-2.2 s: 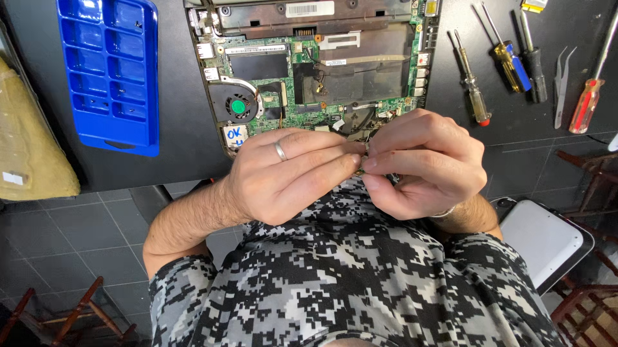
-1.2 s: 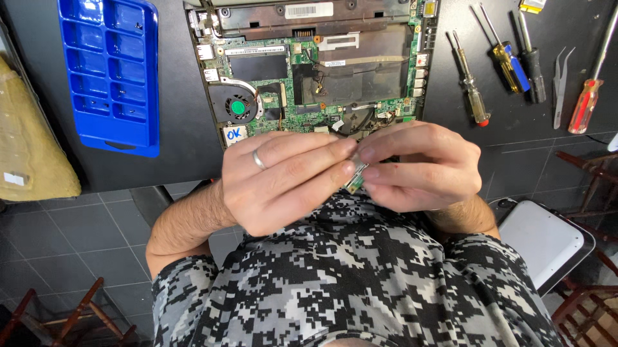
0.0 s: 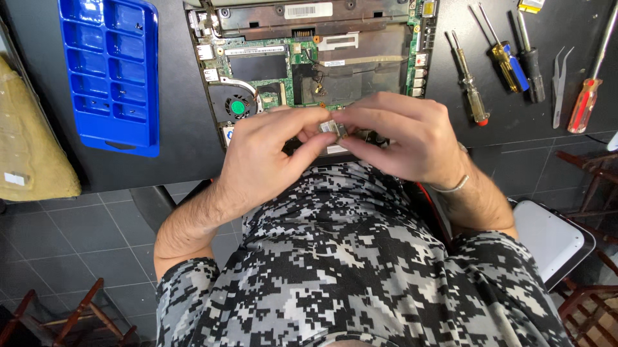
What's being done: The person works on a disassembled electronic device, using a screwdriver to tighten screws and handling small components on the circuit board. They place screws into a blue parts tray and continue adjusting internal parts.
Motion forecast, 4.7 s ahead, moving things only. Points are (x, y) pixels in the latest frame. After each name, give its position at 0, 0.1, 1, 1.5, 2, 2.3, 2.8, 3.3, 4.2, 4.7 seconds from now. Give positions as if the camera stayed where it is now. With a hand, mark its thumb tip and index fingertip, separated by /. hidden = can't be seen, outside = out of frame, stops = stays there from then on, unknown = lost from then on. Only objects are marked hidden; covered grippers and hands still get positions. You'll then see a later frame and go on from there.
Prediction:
small wireless card with white label: (332, 128) (333, 118) (317, 91) (311, 89) (310, 89) (308, 90) (308, 90) stops
left hand: (334, 137)/(331, 116) (325, 131)/(327, 106) (329, 67)/(328, 68) (323, 62)/(325, 64) (321, 64)/(319, 67) (317, 62)/(318, 66) (314, 62)/(318, 63) (315, 64)/(316, 64) (310, 76)/(315, 61) (306, 87)/(314, 61)
right hand: (338, 135)/(337, 116) (337, 131)/(339, 107) (328, 102)/(320, 82) (319, 105)/(316, 83) (318, 95)/(313, 78) (319, 85)/(316, 85) (318, 81)/(320, 79) (316, 84)/(331, 73) (310, 90)/(335, 70) (319, 89)/(333, 66)

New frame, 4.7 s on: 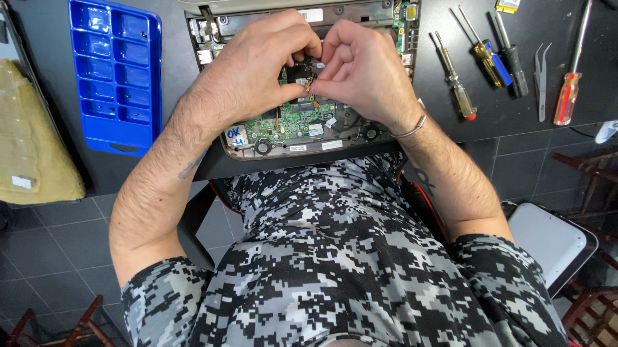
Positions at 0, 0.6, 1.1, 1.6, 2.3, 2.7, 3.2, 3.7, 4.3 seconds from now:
left hand: (303, 87)/(310, 62) (308, 95)/(307, 64) (292, 114)/(298, 98) (319, 139)/(301, 92) (303, 124)/(292, 99) (192, 129)/(181, 118) (108, 137)/(72, 127) (122, 140)/(102, 135) (115, 141)/(101, 137)
right hand: (315, 89)/(328, 66) (310, 87)/(308, 81) (317, 75)/(312, 75) (315, 76)/(315, 69) (330, 97)/(307, 92) (315, 96)/(297, 97) (459, 53)/(453, 57) (520, 60)/(523, 63) (481, 67)/(501, 54)

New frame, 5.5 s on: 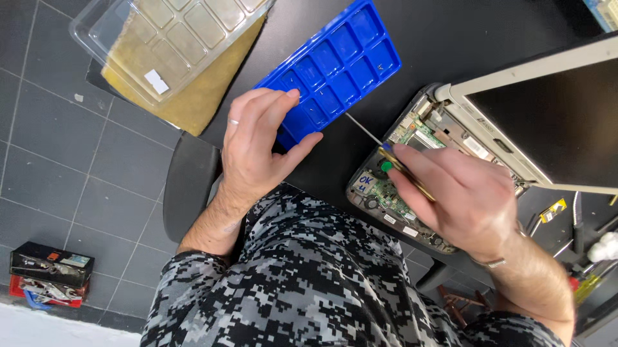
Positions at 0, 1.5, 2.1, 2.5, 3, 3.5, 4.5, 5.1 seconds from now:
blue and yellow screwdriver: (398, 162) (420, 192) (428, 205) (392, 170) (354, 141) (382, 170) (447, 259) (451, 261)
tiny screw: hidden hidden hidden hidden hidden (329, 137) (406, 223) (410, 228)
left hand: (320, 132)/(293, 97) (363, 164)/(355, 147) (331, 108)/(330, 108) (314, 111)/(311, 98) (313, 126)/(298, 94) (324, 138)/(325, 132) (408, 218)/(412, 224) (408, 219)/(419, 211)
right hand: (395, 170)/(399, 150) (419, 202)/(423, 181) (423, 211)/(429, 194) (388, 175)/(396, 157) (357, 150)/(359, 130) (381, 178)/(385, 159) (437, 256)/(436, 237) (442, 260)/(441, 243)

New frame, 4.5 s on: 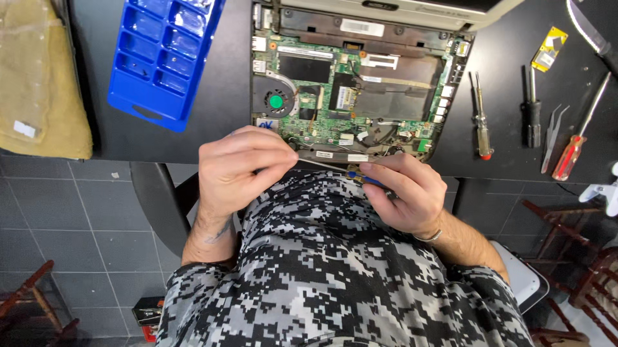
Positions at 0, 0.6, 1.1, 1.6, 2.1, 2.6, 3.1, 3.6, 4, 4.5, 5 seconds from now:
blue and yellow screwdriver: (364, 178) (376, 178) (381, 170) (438, 127) (411, 111) (416, 105) (410, 100) (410, 100) (386, 101) hidden hidden
tiny screw: (297, 158) (312, 162) (316, 155) (374, 103) (364, 100) hidden hidden hidden hidden hidden hidden
left hand: (299, 153)/(300, 156) (312, 153)/(307, 138) (321, 156)/(323, 123) (353, 133)/(354, 113) (350, 116)/(360, 90) (344, 123)/(369, 88) (349, 122)/(369, 89) (346, 124)/(370, 89) (349, 123)/(370, 90) (349, 122)/(367, 89) (338, 123)/(352, 102)
right hand: (355, 180)/(347, 159) (368, 182)/(361, 163) (379, 176)/(370, 155) (448, 127)/(442, 117) (424, 114)/(413, 106) (416, 104)/(413, 107) (412, 98)/(413, 109) (407, 92)/(411, 108) (425, 96)/(429, 117) (425, 100)/(416, 116) (416, 99)/(407, 114)

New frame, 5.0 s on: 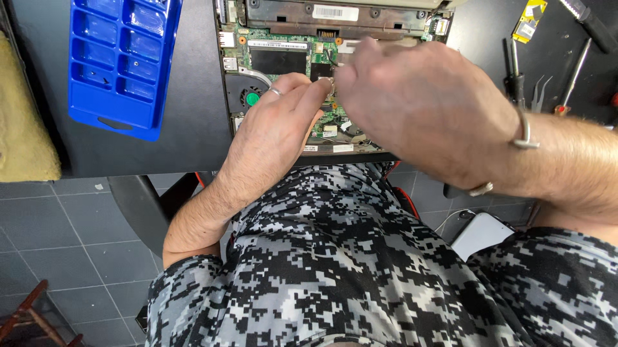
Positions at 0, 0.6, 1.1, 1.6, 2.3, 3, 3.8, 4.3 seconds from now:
blue and yellow screwdriver: hidden hidden hidden hidden hidden (428, 93) (488, 100) (506, 101)
thin black antenna wires: (331, 62) (331, 62) (331, 62) (331, 62) (331, 62) (331, 62) (336, 82) (356, 86)
left hand: (313, 114)/(325, 90) (313, 114)/(327, 101) (316, 135)/(326, 107) (313, 135)/(325, 107) (310, 133)/(326, 110) (321, 118)/(324, 95) (320, 88)/(331, 101) (337, 88)/(346, 86)
right hand: (391, 81)/(383, 98) (398, 101)/(386, 114) (394, 95)/(362, 85) (385, 95)/(372, 102) (384, 92)/(364, 85) (416, 109)/(451, 97) (478, 104)/(493, 91) (384, 88)/(382, 90)

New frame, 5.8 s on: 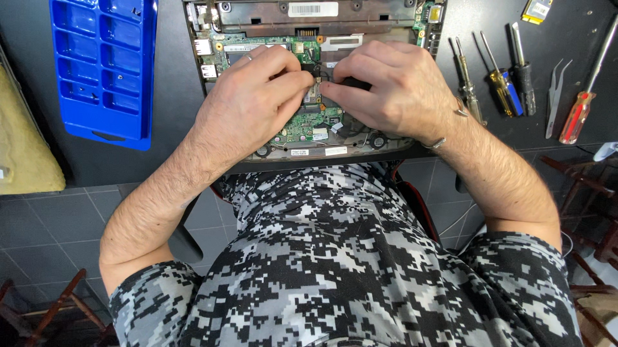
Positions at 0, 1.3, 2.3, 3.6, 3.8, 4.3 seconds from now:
left hand: (307, 80)/(306, 83) (314, 82)/(304, 89) (318, 80)/(319, 85) (315, 80)/(317, 88) (315, 83)/(310, 92) (294, 37)/(323, 51)
right hand: (319, 87)/(340, 87) (333, 81)/(333, 83) (360, 99)/(340, 90) (355, 97)/(342, 91) stops

